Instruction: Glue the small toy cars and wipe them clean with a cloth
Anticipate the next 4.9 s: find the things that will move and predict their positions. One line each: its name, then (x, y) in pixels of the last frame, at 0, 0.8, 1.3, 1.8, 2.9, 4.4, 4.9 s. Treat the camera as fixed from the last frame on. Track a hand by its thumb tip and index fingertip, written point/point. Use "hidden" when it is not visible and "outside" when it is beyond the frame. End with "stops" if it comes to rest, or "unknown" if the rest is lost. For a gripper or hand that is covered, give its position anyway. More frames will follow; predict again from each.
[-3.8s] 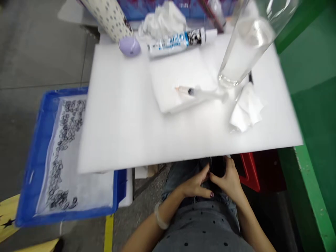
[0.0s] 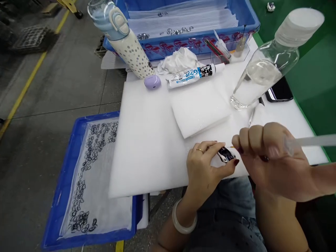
clear glue syringe: (289, 145) (275, 154) (277, 155) (282, 126) (201, 94) stops
white wiping cloth: (261, 116) (261, 116) (261, 116) (261, 116) (261, 116) (284, 180) (255, 172)
black and white toy car: (226, 155) (226, 156) (225, 156) (223, 160) (219, 158) (230, 148) (230, 148)
left hand: (232, 159)/(225, 146) (232, 158)/(225, 150) (232, 158)/(225, 148) (229, 162)/(224, 149) (219, 161)/(221, 146) (259, 163)/(252, 170) (253, 173)/(234, 172)
right hand: (280, 134)/(264, 162) (266, 146)/(270, 171) (245, 141)/(268, 172) (243, 103)/(247, 138) (307, 91)/(293, 88) (296, 168)/(286, 169) (274, 163)/(260, 172)

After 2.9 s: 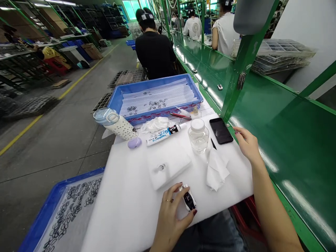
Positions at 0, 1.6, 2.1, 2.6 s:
white wiping cloth: (216, 170) (203, 217) (194, 214) hidden
black and white toy car: (188, 200) (187, 193) stops
left hand: (188, 205)/(188, 189) (195, 205)/(199, 210) (198, 213)/(192, 215) (158, 211)/(162, 214)
right hand: (236, 135)/(231, 131) (206, 206)/(211, 205) (199, 204)/(204, 211) unknown

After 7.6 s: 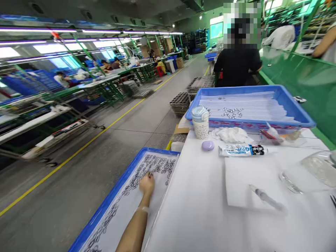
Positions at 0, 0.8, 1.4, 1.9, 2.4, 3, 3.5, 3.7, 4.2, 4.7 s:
black and white toy car: hidden outside outside outside outside outside outside outside (275, 249) (273, 250)
left hand: (153, 174)/(150, 173) (139, 192)/(139, 198) unknown

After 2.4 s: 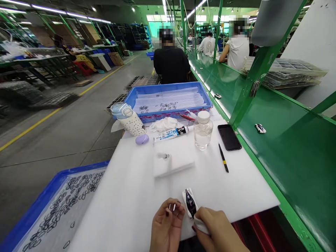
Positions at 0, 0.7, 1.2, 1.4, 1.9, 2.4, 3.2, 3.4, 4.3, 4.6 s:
white wiping cloth: (201, 225) (182, 213) (185, 220) (208, 202) (202, 190) (200, 191) (199, 192) (203, 190) (204, 197) (201, 201)
black and white toy car: (190, 203) (190, 203) (190, 203) (190, 203) (185, 190) (185, 191) (184, 191) (186, 194) (188, 198) (187, 197)
small black plastic part: (172, 207) (167, 219) (171, 220) (173, 220) hidden hidden hidden hidden hidden hidden
left hand: (169, 211)/(173, 205) (165, 219)/(174, 211) unknown
right hand: (198, 230)/(194, 229) (180, 219)/(172, 221) (181, 229)/(178, 230) (201, 210)/(198, 212) (194, 189)/(193, 189) (192, 191)/(191, 189) (191, 191)/(191, 193) (195, 189)/(193, 190) (200, 203)/(194, 201) (196, 205)/(192, 202)

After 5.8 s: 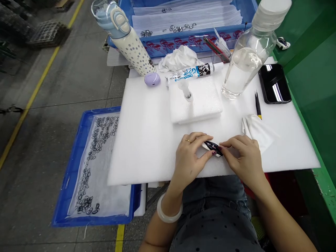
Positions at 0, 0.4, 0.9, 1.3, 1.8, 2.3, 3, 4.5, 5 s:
clear glue syringe: (186, 91) (186, 91) (186, 91) (186, 91) (186, 91) (186, 91) (205, 90) (258, 150) (260, 150)
black and white toy car: (213, 148) (214, 147) (213, 148) (253, 137) outside hidden hidden hidden hidden
black and white toy car: hidden hidden hidden outside outside (251, 149) (219, 160) (210, 151) (211, 151)
left hand: (212, 149)/(213, 139) (210, 150)/(212, 139) (210, 149)/(212, 140) (200, 147)/(204, 134) (204, 150)/(207, 142) (200, 152)/(196, 129) (207, 162)/(213, 142) (215, 155)/(214, 141) (215, 155)/(214, 140)
right hand: (220, 144)/(220, 147) (226, 154)/(223, 150) (225, 156)/(219, 150) (241, 143)/(245, 125) outside (238, 146)/(234, 131) (200, 101)/(197, 108) outside/(249, 163) outside/(251, 162)

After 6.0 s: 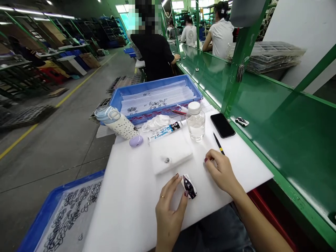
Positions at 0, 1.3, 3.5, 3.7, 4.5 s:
white wiping cloth: (213, 162) (199, 237) (198, 119) (215, 128) (275, 161)
black and white toy car: (242, 122) (242, 122) (242, 122) (242, 122) (265, 141)
left hand: (185, 191)/(182, 176) (192, 246)/(191, 211) outside outside/(58, 249) (129, 213)/(130, 213)
right hand: (208, 159)/(208, 164) outside/(215, 235) (199, 111)/(203, 102) unknown

